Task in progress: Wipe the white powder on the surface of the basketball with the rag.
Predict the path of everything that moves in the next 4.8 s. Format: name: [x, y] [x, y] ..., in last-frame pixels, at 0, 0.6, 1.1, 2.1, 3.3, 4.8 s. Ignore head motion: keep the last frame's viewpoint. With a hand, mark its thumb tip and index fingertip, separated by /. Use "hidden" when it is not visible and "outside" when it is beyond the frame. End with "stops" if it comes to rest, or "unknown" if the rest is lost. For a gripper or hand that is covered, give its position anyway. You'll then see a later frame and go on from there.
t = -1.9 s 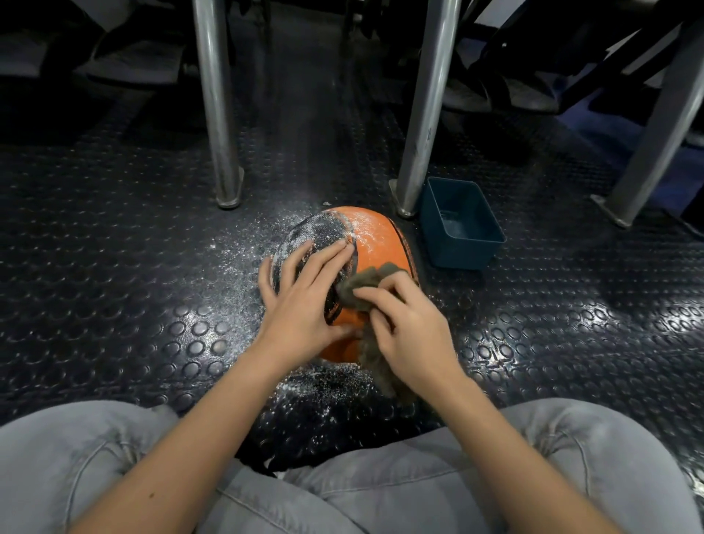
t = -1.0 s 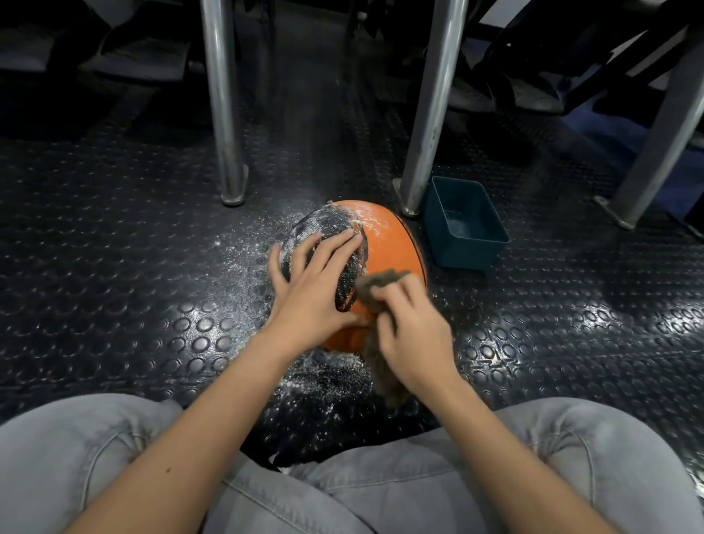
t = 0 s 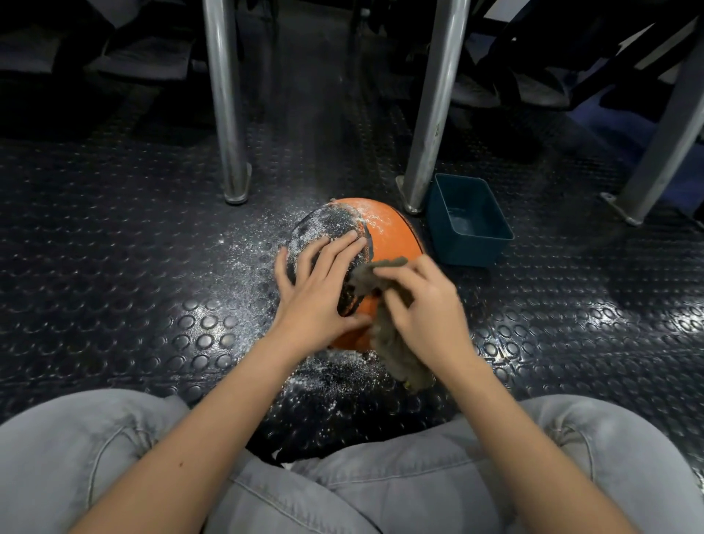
orange and black ball: [355, 275] [354, 276] [354, 285] [366, 304] [372, 305] [375, 306]
olive-gray rag: [388, 317] [446, 269] [422, 277] [424, 282] [441, 282] [437, 280]
left hand: [375, 313]/[363, 230] [386, 321]/[365, 231] [388, 291]/[379, 236] [396, 325]/[368, 232] [397, 325]/[373, 233] [408, 336]/[383, 236]
right hand: [387, 283]/[377, 268] [453, 226]/[444, 205] [435, 257]/[412, 234] [429, 257]/[408, 247] [442, 247]/[415, 242] [447, 249]/[418, 239]

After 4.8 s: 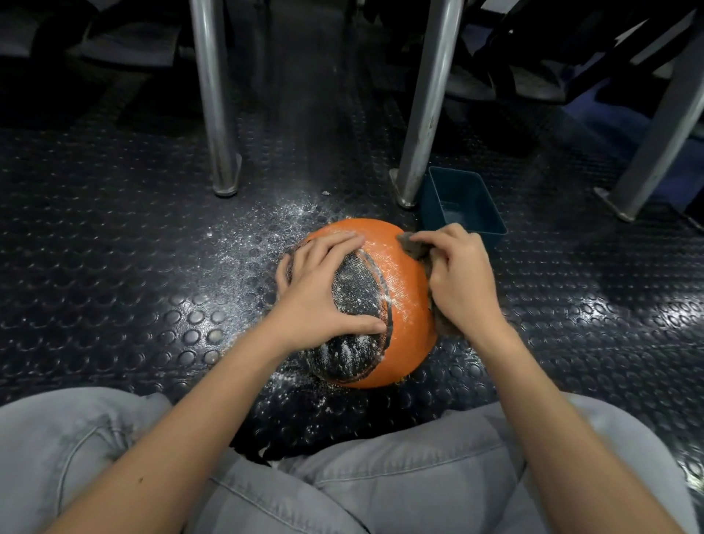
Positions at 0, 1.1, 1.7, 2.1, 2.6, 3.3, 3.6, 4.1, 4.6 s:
orange and black ball: [363, 302] [356, 303] [354, 295] [346, 290] [347, 290] [344, 292] [346, 290] [350, 293] [367, 300]
olive-gray rag: [428, 275] [386, 258] [424, 295] [403, 297] [411, 302] [360, 320] [408, 310] [415, 279] [446, 272]
left hand: [396, 333]/[372, 230] [387, 329]/[357, 227] [376, 302]/[348, 217] [364, 291]/[327, 212] [371, 292]/[336, 211] [365, 289]/[324, 215] [368, 291]/[334, 213] [374, 298]/[338, 217] [349, 259]/[330, 210]
right hand: [438, 243]/[409, 233] [401, 255]/[376, 249] [439, 251]/[419, 234] [417, 253]/[401, 235] [433, 258]/[418, 237] [369, 298]/[356, 277] [433, 268]/[418, 250] [431, 257]/[408, 236] [452, 247]/[427, 233]

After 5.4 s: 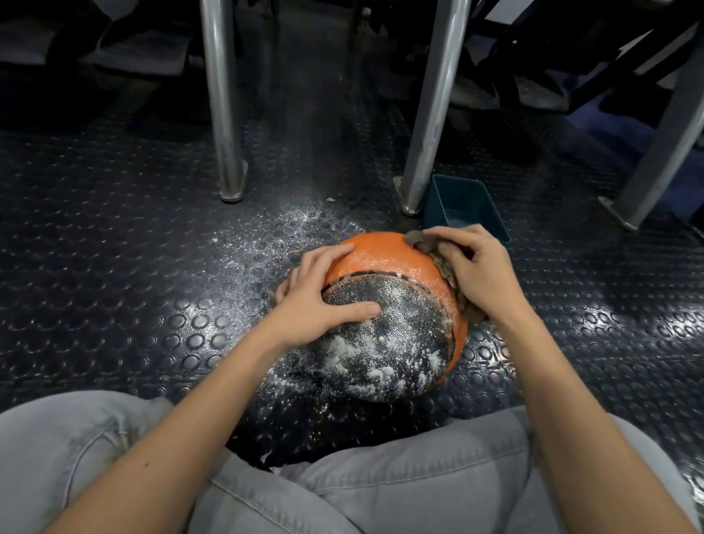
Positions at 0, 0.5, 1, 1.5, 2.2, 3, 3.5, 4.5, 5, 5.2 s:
orange and black ball: [386, 315] [386, 316] [384, 315] [381, 313] [365, 308] [358, 304] [357, 302] stops
olive-gray rag: [447, 271] [447, 269] [445, 264] [444, 262] [399, 252] [414, 268] [408, 281] [397, 284] [389, 289] [420, 294]
left hand: [382, 307]/[357, 240] [385, 312]/[360, 242] [380, 305]/[351, 241] [372, 299]/[345, 242] [395, 331]/[364, 232] [389, 315]/[351, 227] [375, 310]/[344, 224] [375, 305]/[341, 222] [378, 306]/[342, 224] [381, 304]/[343, 222]
right hand: [441, 239]/[422, 223] [448, 242]/[423, 230] [451, 249]/[423, 243] [449, 252]/[429, 235] [411, 256]/[394, 237] [424, 255]/[410, 242] [414, 260]/[402, 247] [403, 264]/[391, 252] [393, 267]/[380, 254] [422, 250]/[410, 235]

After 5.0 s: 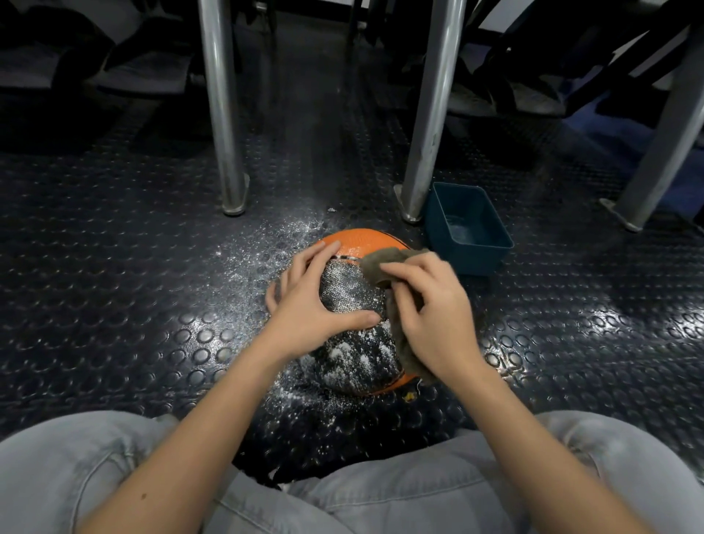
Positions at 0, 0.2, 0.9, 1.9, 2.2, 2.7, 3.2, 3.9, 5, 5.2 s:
olive-gray rag: [395, 299] [426, 303] [397, 290] [416, 253] [464, 223] [420, 275] [445, 298] [448, 275] [440, 283] [441, 274]
left hand: [385, 318]/[346, 235] [387, 315]/[347, 233] [398, 321]/[346, 236] [388, 312]/[345, 231] [386, 313]/[341, 232] [387, 313]/[342, 231] [387, 312]/[342, 234] [386, 294]/[356, 238] [390, 300]/[353, 233] [394, 295]/[348, 236]
right hand: [398, 278]/[385, 265] [426, 259]/[414, 245] [402, 275]/[388, 263] [455, 264]/[425, 236] [491, 255]/[468, 215] [457, 271]/[421, 245] [464, 283]/[439, 260] [466, 271]/[437, 251] [463, 275]/[428, 256] [468, 262]/[433, 241]

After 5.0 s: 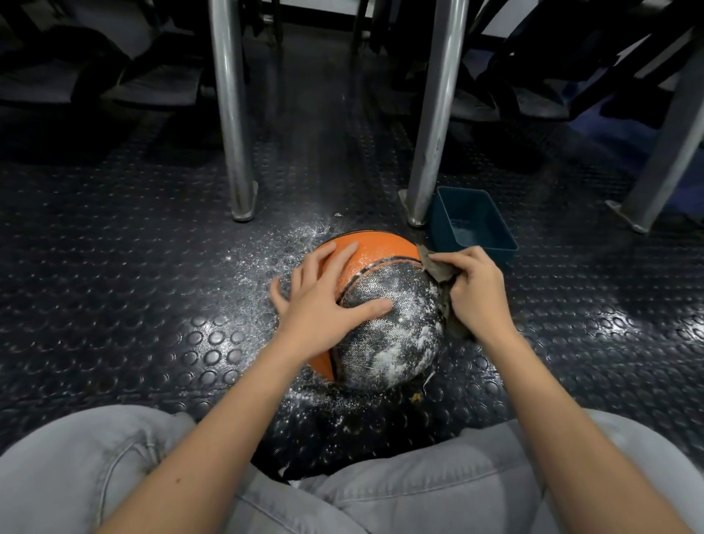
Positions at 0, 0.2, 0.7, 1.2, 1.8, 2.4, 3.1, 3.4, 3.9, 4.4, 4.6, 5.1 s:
orange and black ball: [371, 310] [367, 311] [372, 314] [363, 304] [369, 311] [360, 303] [366, 302] [360, 303] [361, 303] [360, 304] [366, 305] [353, 304]
olive-gray rag: [443, 285] [444, 276] [419, 281] [397, 289] [412, 287] [439, 319] [438, 308] [416, 299] [406, 289] [393, 278] [445, 319] [393, 279]
left hand: [394, 301]/[359, 237] [398, 296]/[354, 239] [377, 295]/[369, 240] [382, 283]/[352, 234] [379, 304]/[356, 245] [379, 296]/[321, 257] [376, 295]/[326, 246] [368, 290]/[320, 248] [367, 292]/[317, 249] [360, 293]/[310, 252] [373, 300]/[322, 255] [328, 270]/[297, 257]
right hand: [466, 277]/[432, 258] [470, 264]/[436, 244] [438, 276]/[406, 261] [416, 271]/[392, 258] [433, 281]/[405, 268] [456, 298]/[435, 271] [456, 283]/[435, 260] [435, 269]/[409, 250] [417, 268]/[399, 253] [402, 286]/[389, 265] [454, 282]/[439, 263] [384, 301]/[364, 282]

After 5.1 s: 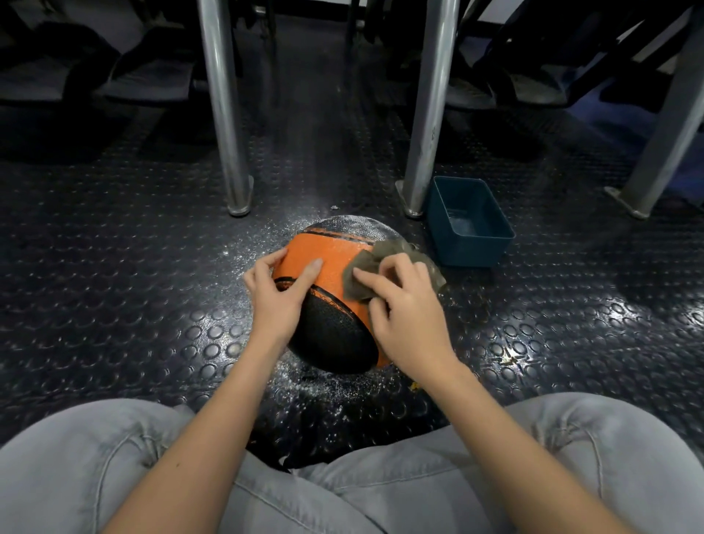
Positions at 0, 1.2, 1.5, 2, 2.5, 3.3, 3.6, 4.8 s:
orange and black ball: [349, 294] [349, 287] [343, 282] [351, 286] [352, 298] [364, 296] [366, 297] [342, 292]
olive-gray rag: [387, 268] [398, 264] [399, 282] [413, 275] [408, 279] [450, 309] [443, 299] [399, 311]
left hand: [323, 261]/[291, 249] [355, 276]/[357, 236] [351, 272]/[349, 233] [370, 292]/[366, 248] [344, 271]/[270, 243] [333, 290]/[297, 260] [359, 307]/[297, 257] [356, 299]/[285, 236]
right hand: [378, 289]/[358, 271] [402, 292]/[377, 271] [414, 285]/[393, 265] [428, 245]/[403, 227] [419, 262]/[396, 254] [453, 285]/[439, 263] [448, 273]/[424, 253] [413, 292]/[396, 265]

